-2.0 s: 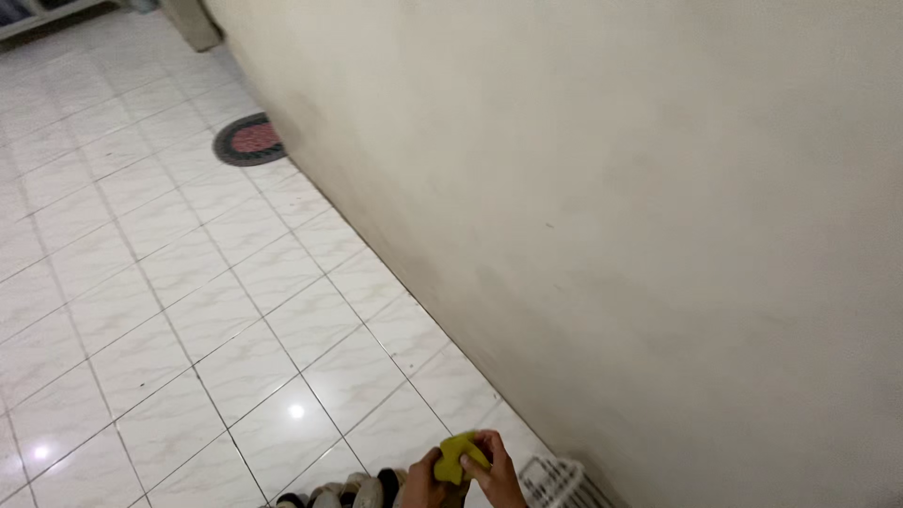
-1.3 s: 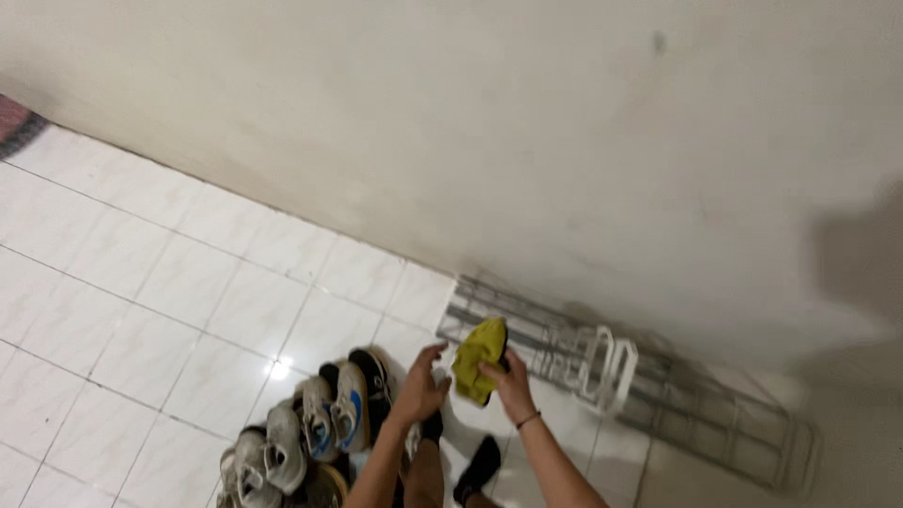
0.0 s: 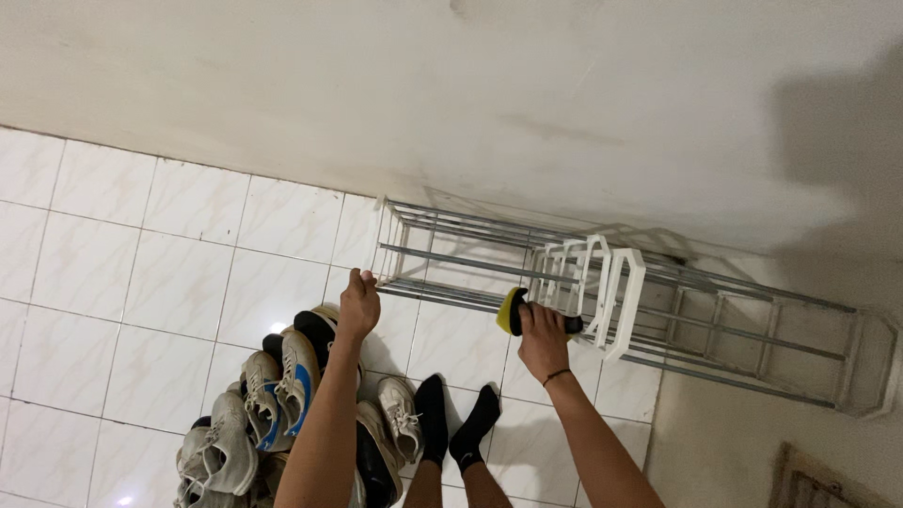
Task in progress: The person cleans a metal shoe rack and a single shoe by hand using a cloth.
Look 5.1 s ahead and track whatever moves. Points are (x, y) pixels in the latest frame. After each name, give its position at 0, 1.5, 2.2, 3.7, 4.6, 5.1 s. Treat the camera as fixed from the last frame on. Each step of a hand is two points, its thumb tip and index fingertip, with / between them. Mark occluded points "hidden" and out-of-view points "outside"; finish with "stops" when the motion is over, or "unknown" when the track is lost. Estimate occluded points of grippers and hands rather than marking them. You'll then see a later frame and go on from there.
yellow and dark gray cloth: (525, 313) (421, 244) (529, 274) (543, 282) (403, 217) (520, 239)
left hand: (368, 271)/(367, 278) (402, 306)/(397, 267) (412, 306)/(403, 272) (406, 306)/(398, 279) (409, 292)/(389, 254) (412, 292)/(396, 255)
right hand: (527, 334)/(519, 308) (425, 263)/(414, 233) (531, 291)/(520, 266) (535, 299)/(527, 271) (402, 239)/(388, 211) (514, 255)/(508, 228)

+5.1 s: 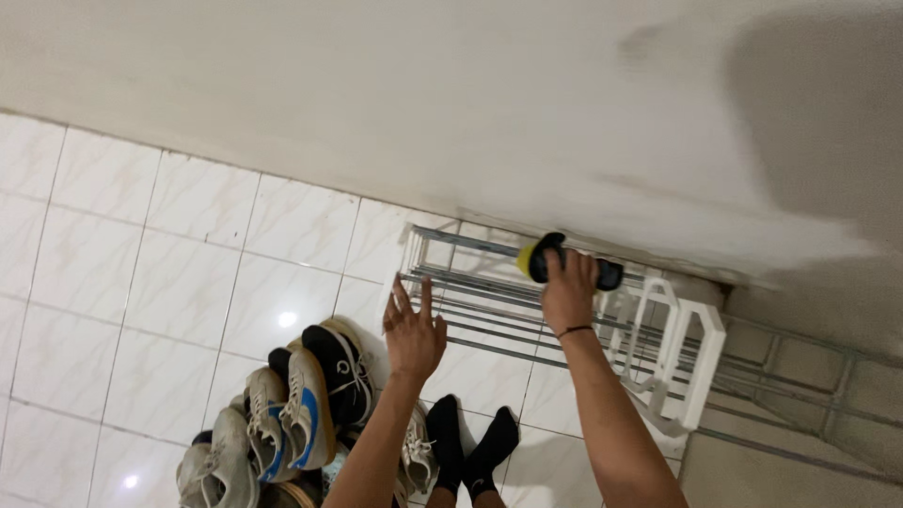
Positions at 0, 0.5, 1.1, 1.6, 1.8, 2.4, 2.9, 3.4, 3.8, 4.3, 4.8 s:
yellow and dark gray cloth: (560, 262) (569, 272) (476, 361) (439, 309) (437, 307) (536, 327) (502, 284) (433, 239) (505, 258) (496, 314) (453, 297)
left hand: (439, 317)/(423, 277) (445, 318)/(431, 275) (439, 325)/(425, 295) (403, 348)/(403, 315) (404, 345)/(406, 312) (419, 328)/(413, 305) (422, 305)/(404, 280) (424, 304)/(413, 281) (422, 300)/(413, 281) (427, 299)/(415, 280) (404, 322)/(407, 303)
right hand: (553, 280)/(547, 250) (552, 289)/(564, 258) (476, 386)/(471, 358) (439, 323)/(428, 300) (431, 322)/(426, 304) (524, 346)/(527, 323) (494, 297)/(500, 274) (431, 256)/(419, 234) (495, 267)/(489, 250) (487, 335)/(477, 312) (451, 315)/(439, 294)

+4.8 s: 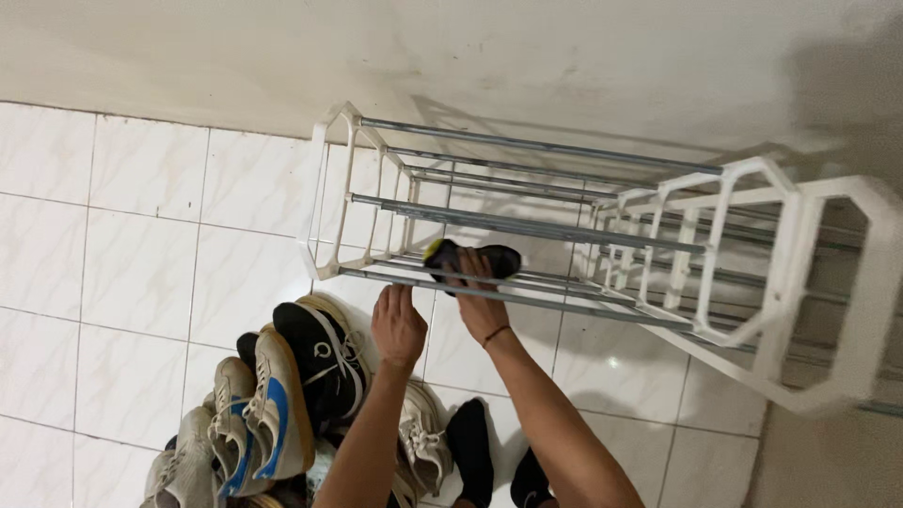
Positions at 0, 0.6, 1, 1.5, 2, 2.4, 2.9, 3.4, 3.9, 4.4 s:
yellow and dark gray cloth: (470, 264) (564, 285) (601, 241) (475, 219) (548, 221) (588, 173) (439, 173) (486, 281) (462, 240) (566, 283)
left hand: (406, 304)/(408, 278) (403, 311)/(408, 272) (436, 269)/(425, 237) (449, 260)/(436, 231) (443, 258)/(431, 227) (450, 253)/(431, 224) (460, 260)/(436, 229) (435, 267)/(438, 238) (432, 267)/(438, 243) (440, 278)/(438, 239)
right hand: (470, 289)/(451, 262) (560, 307)/(543, 278) (583, 264)/(607, 231) (470, 233)/(458, 203) (544, 232)/(537, 211) (565, 190)/(583, 155) (438, 202)/(410, 170) (484, 295)/(469, 284) (448, 267)/(437, 244) (579, 304)/(560, 279)

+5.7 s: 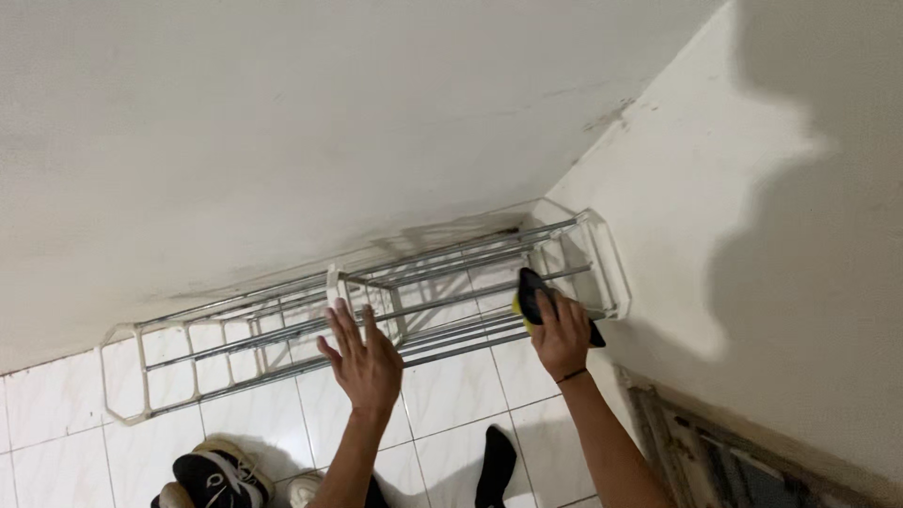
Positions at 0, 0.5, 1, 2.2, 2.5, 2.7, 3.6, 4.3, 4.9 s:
yellow and dark gray cloth: (547, 306) (589, 271) (465, 304) (376, 273) (392, 291) (460, 290) (480, 334) (586, 283) (468, 298)
left hand: (370, 333)/(361, 306) (426, 341)/(402, 309) (425, 343)/(381, 317) (444, 353)/(401, 320) (441, 359)/(402, 331) (436, 357)/(410, 324) (435, 367)/(431, 336) (440, 335)/(423, 316) (431, 338)/(407, 327)
right hand: (537, 313)/(536, 291) (577, 290)/(591, 263) (444, 320)/(448, 291) (363, 280)/(360, 257) (402, 298)/(392, 273) (459, 305)/(445, 276) (480, 357)/(471, 335) (580, 300)/(592, 280) (467, 319)/(460, 292)

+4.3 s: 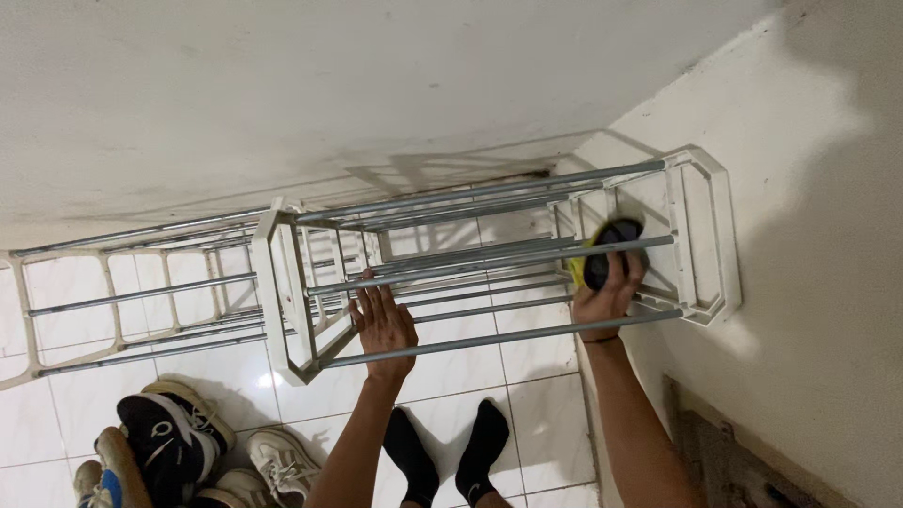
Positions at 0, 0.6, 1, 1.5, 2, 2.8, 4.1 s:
yellow and dark gray cloth: (607, 255) (444, 263) (368, 243) (540, 213) (524, 270) (527, 298) (551, 262)
left hand: (403, 308)/(382, 281) (392, 311)/(358, 293) (406, 310)/(358, 291) (392, 312)/(369, 282) (392, 314)/(369, 287) (419, 346)/(402, 320) (434, 306)/(414, 283)
right hand: (595, 278)/(615, 251) (441, 291)/(432, 253) (347, 272)/(343, 238) (527, 223)/(531, 183) (530, 293)/(531, 265) (511, 312)/(529, 294) (542, 273)/(539, 255)

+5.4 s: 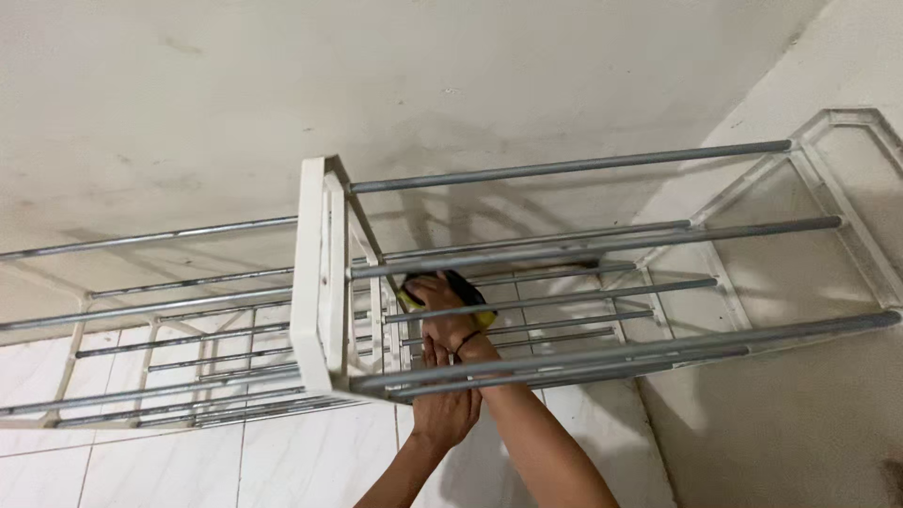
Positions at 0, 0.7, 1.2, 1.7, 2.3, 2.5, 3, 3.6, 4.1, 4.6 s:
yellow and dark gray cloth: (443, 296) (622, 299) (604, 417) (555, 399) (503, 396) (579, 354) (529, 351) (439, 351) (587, 305) (516, 325)
left hand: (478, 382)/(453, 348) (475, 379)/(453, 342) (475, 393)/(465, 361) (459, 450)/(441, 414) (435, 450)/(432, 412) (456, 418)/(442, 384) (456, 389)/(433, 358) (441, 410)/(417, 378) (459, 405)/(440, 374) (465, 402)/(436, 374)
right hand: (427, 318)/(412, 289) (603, 312)/(610, 284) (610, 445)/(615, 418) (537, 403)/(543, 377) (496, 415)/(470, 395) (568, 366)/(576, 343) (512, 347)/(506, 325) (420, 366)/(422, 360) (573, 318)/(586, 299) (491, 327)/(500, 306)

